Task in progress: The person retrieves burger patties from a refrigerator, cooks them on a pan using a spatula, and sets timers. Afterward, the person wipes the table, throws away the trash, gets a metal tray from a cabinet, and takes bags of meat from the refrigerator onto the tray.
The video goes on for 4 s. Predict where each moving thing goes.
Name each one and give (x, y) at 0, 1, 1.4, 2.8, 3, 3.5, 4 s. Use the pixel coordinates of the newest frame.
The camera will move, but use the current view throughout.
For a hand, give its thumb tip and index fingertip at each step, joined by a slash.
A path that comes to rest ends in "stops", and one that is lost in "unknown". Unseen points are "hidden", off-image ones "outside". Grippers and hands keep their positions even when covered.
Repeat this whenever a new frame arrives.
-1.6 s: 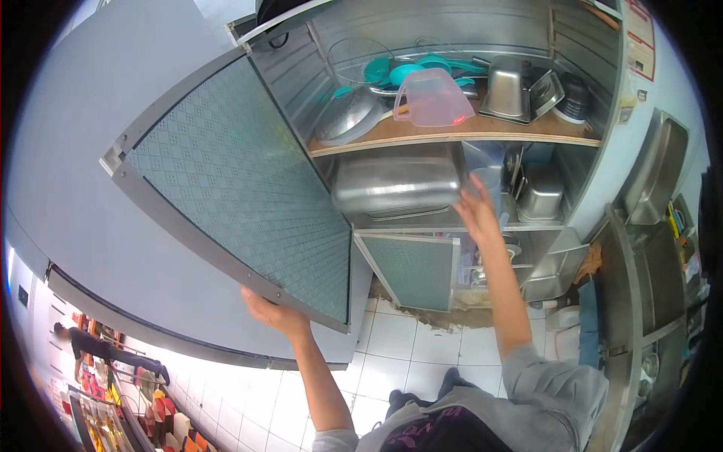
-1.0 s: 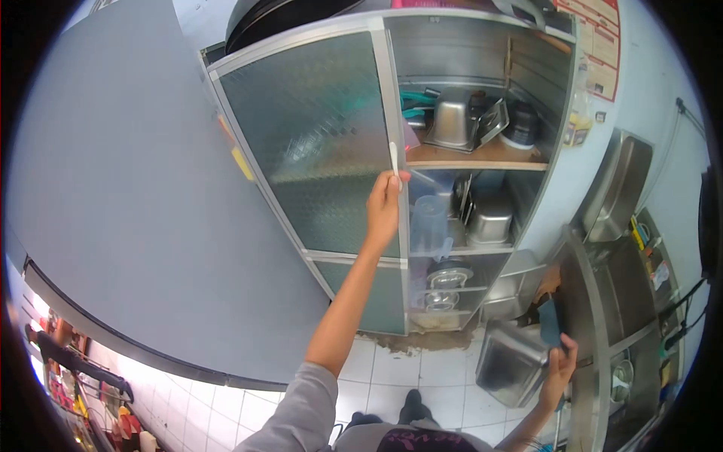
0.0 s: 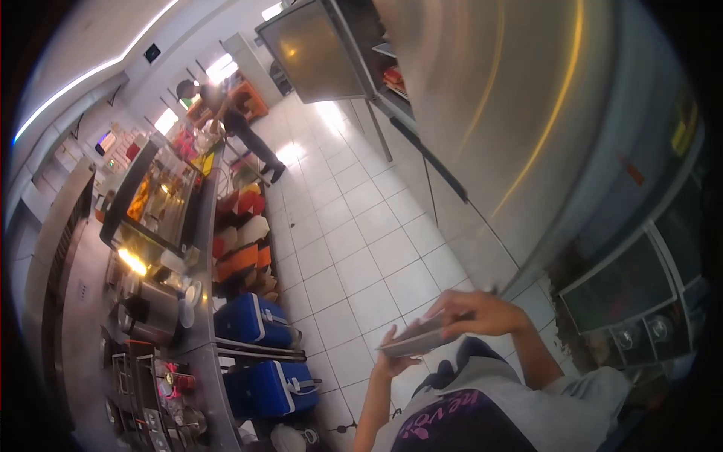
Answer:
rectangular metal tray: (424, 337) (344, 129) (363, 99) (371, 108) stops
red and clear bag of meat: hidden (383, 65) (390, 69) (368, 96) (367, 94) stops
red and clear bag of meat: hidden hidden hidden (396, 72) (400, 78) (396, 71) (368, 80)
left hand: (388, 324)/(420, 323) (321, 134)/(326, 130) (344, 97)/(356, 95) (359, 99)/(366, 105) stops
right hand: (444, 329)/(432, 310) (371, 92)/(375, 85) (389, 78)/(391, 63) (397, 80)/(398, 67) (401, 86)/(404, 71) (398, 74)/(400, 68) (353, 93)/(353, 85)

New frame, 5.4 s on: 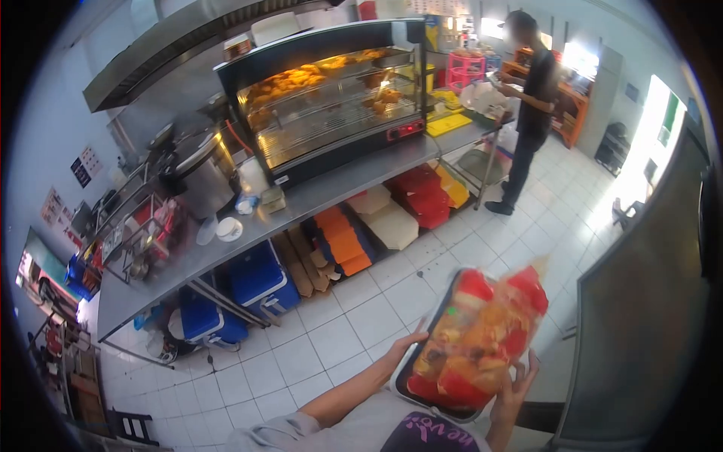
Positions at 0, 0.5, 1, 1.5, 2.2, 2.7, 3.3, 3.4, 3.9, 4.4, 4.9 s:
rectangular metal tray: (452, 346) (412, 273) (429, 219) (423, 192) (408, 202) (428, 203) (413, 196) (402, 196) (338, 209) (306, 203) (321, 195)
steel refrigerator door: (644, 316) (644, 316) (622, 238) (603, 236) (607, 212) stops
red and clear bag of meat: (450, 328) (392, 259) (406, 210) (408, 183) (405, 190) (427, 191) (395, 189) (382, 192) (309, 205) (271, 194) (290, 182)
red and clear bag of meat: (495, 337) (430, 253) (441, 201) (440, 183) (434, 203) (456, 204) (427, 183) (412, 183) (339, 192) (301, 192) (323, 183)
food warmer sliding glass door: (373, 96) (373, 96) (373, 96) (373, 96) (373, 96) (373, 96) (373, 96) (373, 96) (356, 101) (294, 125) (297, 120)
left hand: (426, 332)/(441, 329) (377, 271)/(397, 268) (394, 226)/(409, 219) (396, 191)/(409, 191) (386, 189)/(403, 194) (406, 190)/(422, 198) (385, 196)/(396, 195) (374, 199)/(384, 197) (310, 230)/(315, 223) (286, 210)/(294, 207) (300, 200)/(310, 198)
right hand: (504, 369)/(533, 349) (456, 262)/(472, 237) (590, 220)/(600, 206) (582, 263)/(592, 257) (502, 274)/(476, 339) (535, 339)/(539, 388) (468, 155)/(458, 165) (449, 151)/(439, 159) (329, 104)/(321, 107) (272, 107)/(269, 108) (300, 100)/(293, 105)

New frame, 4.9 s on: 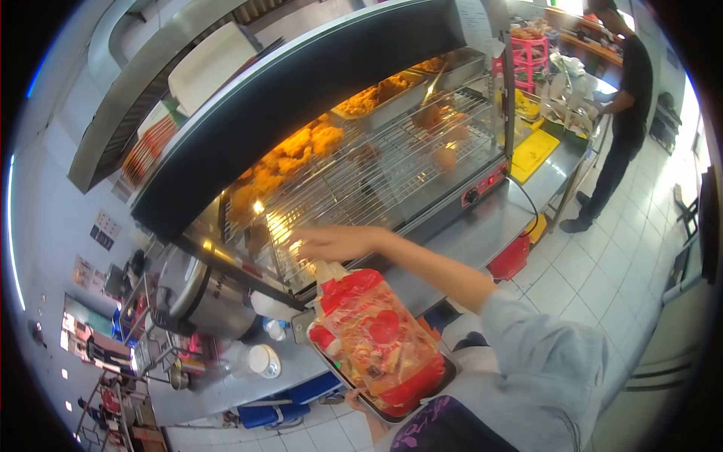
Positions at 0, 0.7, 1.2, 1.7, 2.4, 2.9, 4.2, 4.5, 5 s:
rectangular metal tray: (382, 363) (555, 286) (624, 251) (673, 195) (681, 153) (668, 113) (584, 54) (556, 44) (520, 40)
red and clear bag of meat: (330, 348) (541, 258) (622, 232) (670, 184) (674, 143) (662, 106) (579, 53) (553, 43) (519, 41)
red and clear bag of meat: (381, 339) (575, 273) (642, 253) (683, 204) (684, 153) (671, 113) (582, 50) (553, 40) (514, 37)
food warmer sliding glass door: (314, 194) (299, 201) (299, 201) hidden hidden hidden hidden hidden hidden
left hand: (351, 380)/(365, 370) (514, 274)/(525, 277) (610, 216)/(617, 236) (662, 170)/(667, 188) (663, 140)/(670, 152) (654, 103)/(661, 111) (575, 53)/(578, 57) (551, 42)/(552, 45) (521, 43)/(518, 47)
right hand: (300, 250)/(291, 245) (618, 272)/(594, 259) unknown

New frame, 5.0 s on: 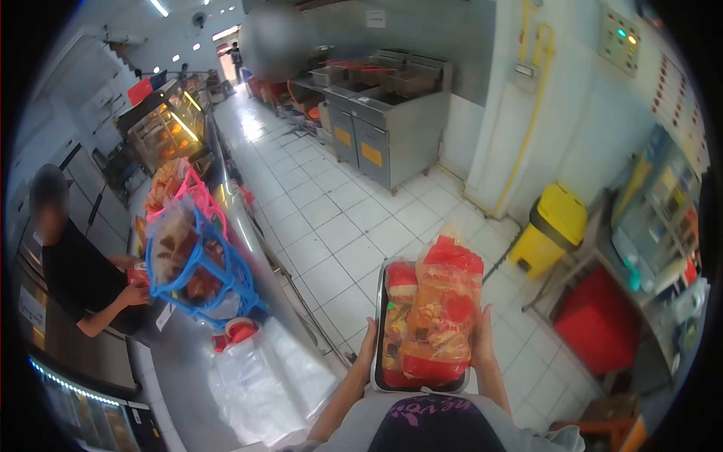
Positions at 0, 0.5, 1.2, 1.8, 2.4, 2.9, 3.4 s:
rectangular metal tray: (424, 331) (396, 207) (311, 127) (272, 101) (247, 92) (239, 86) (232, 81)
red and clear bag of meat: (398, 319) (380, 204) (297, 129) (260, 96) (239, 92) (232, 86) (226, 81)
red and clear bag of meat: (443, 310) (410, 192) (313, 119) (274, 96) (249, 90) (241, 84) (233, 80)
left hand: (367, 316)/(399, 317) (359, 205)/(382, 211) (283, 136)/(298, 140) (255, 103)/(263, 108) (235, 95)/(241, 97) (230, 90)/(235, 91) (225, 83)/(229, 85)
right hand: (493, 302)/(462, 291) (438, 173)/(419, 180) (326, 100)/(315, 110) (284, 83)/(283, 91) (255, 81)/(253, 87) (246, 75)/(245, 81) (238, 73)/(236, 78)

